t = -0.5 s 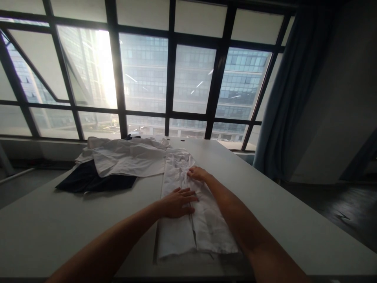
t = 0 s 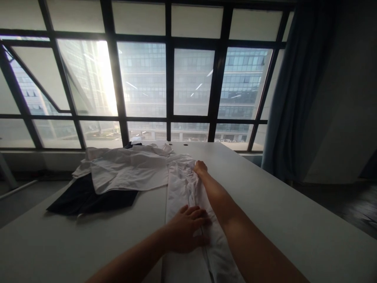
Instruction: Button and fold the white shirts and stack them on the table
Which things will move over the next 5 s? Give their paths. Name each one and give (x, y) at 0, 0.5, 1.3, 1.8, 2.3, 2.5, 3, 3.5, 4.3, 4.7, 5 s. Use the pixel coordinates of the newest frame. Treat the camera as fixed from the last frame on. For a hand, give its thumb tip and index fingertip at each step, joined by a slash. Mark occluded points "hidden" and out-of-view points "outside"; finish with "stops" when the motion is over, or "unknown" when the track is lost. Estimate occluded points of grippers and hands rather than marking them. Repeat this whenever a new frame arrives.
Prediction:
white button-up shirt: (191, 204) (194, 215) (197, 222) (197, 219) (191, 200) (192, 201) (193, 202) (194, 211) (193, 203) stops
left hand: (209, 244)/(213, 222) (209, 242)/(212, 221) (166, 220)/(176, 214) (174, 214)/(177, 216) unknown

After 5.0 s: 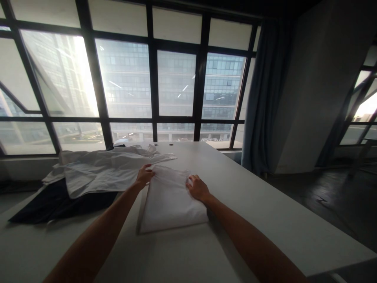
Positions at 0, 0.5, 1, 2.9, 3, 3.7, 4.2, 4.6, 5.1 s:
white button-up shirt: (171, 199) (172, 200) (168, 205) (166, 221) (167, 214) (174, 209) (177, 211) (176, 203) (185, 193)
left hand: (155, 174)/(151, 166) (167, 185)/(164, 177) (176, 206)/(176, 194) (169, 186)/(167, 181) (169, 183)/(165, 178) (183, 205)/(178, 193) (190, 220)/(193, 205) (174, 204)/(174, 193) (170, 198)/(168, 188)
right hand: (187, 183)/(188, 178) (179, 186)/(180, 178) (177, 190)/(176, 184) (172, 187)/(174, 179) (171, 184)/(174, 176) (177, 184)/(182, 176) (190, 178)/(194, 173) (180, 189)/(184, 182) (173, 194)/(175, 186)

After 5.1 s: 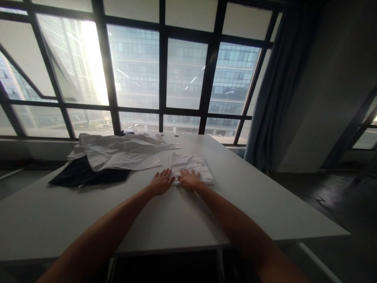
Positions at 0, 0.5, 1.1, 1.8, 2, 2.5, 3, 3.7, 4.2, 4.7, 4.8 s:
white button-up shirt: (190, 169) (214, 160) (221, 156) stops
white button-up shirt: (120, 152) (120, 152) (120, 152) (122, 150) (120, 151) (164, 189) (169, 206) (171, 203) (173, 203) (164, 201) (164, 197)
left hand: (176, 178)/(174, 171) (173, 179)/(173, 174) (173, 179)/(173, 175) (145, 164)/(144, 165) (151, 161)/(150, 162) (169, 167)/(168, 169) (165, 185)/(163, 178) (132, 163)/(130, 164) (124, 159)/(122, 161) unknown
right hand: (177, 176)/(180, 171) (209, 167)/(211, 165) (215, 163)/(220, 160) (204, 171)/(206, 168) (197, 175)/(198, 170) (193, 175)/(189, 167) (190, 173)/(186, 169) (219, 150)/(226, 142) (240, 161)/(247, 155) (202, 166)/(203, 163) (202, 166)/(203, 163)

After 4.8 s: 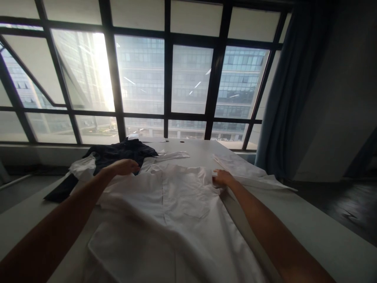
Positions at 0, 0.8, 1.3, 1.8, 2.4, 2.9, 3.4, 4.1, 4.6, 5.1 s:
white button-up shirt: (171, 222) (184, 197) (182, 189) (182, 192) (183, 198) (184, 202) stops
right hand: (212, 178)/(213, 174) (208, 162)/(209, 163) (199, 158)/(199, 157) unknown

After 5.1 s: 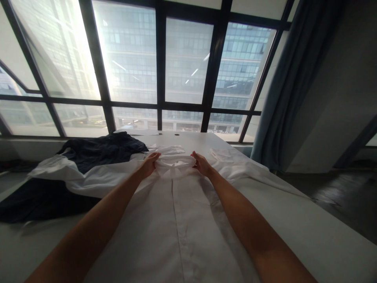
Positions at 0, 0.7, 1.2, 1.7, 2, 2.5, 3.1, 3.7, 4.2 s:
white button-up shirt: (177, 216) (177, 216) (176, 216) (176, 216) (176, 216) (177, 216) (177, 215) (175, 196) (176, 201)
left hand: (162, 155)/(160, 156) (162, 156)/(162, 156) (164, 160)/(163, 159) (163, 159)/(160, 161) (168, 163)/(170, 161) (175, 170)/(178, 165) (168, 159)/(170, 156) (166, 152)/(159, 154) (160, 160)/(157, 160)
right hand: (192, 153)/(191, 157) (191, 155)/(191, 157) (176, 159)/(177, 160) (173, 169)/(171, 167) (172, 165)/(171, 166) (185, 165)/(181, 164) (191, 165)/(189, 158) (187, 153)/(182, 148) (186, 157)/(188, 158)

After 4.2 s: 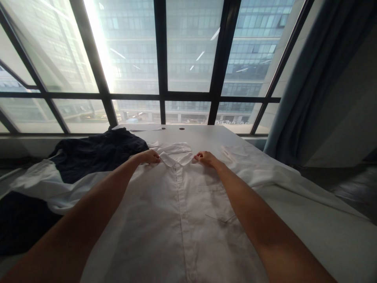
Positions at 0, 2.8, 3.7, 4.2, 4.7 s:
white button-up shirt: (182, 212) (187, 237) (187, 227) (186, 211) (185, 216)
left hand: (162, 163)/(159, 163) (128, 167)/(129, 164) (151, 183)/(145, 169) unknown
right hand: (194, 157)/(196, 158) (207, 181)/(208, 175) (283, 173)/(285, 174) (293, 165)/(297, 167) (226, 169)/(229, 164)

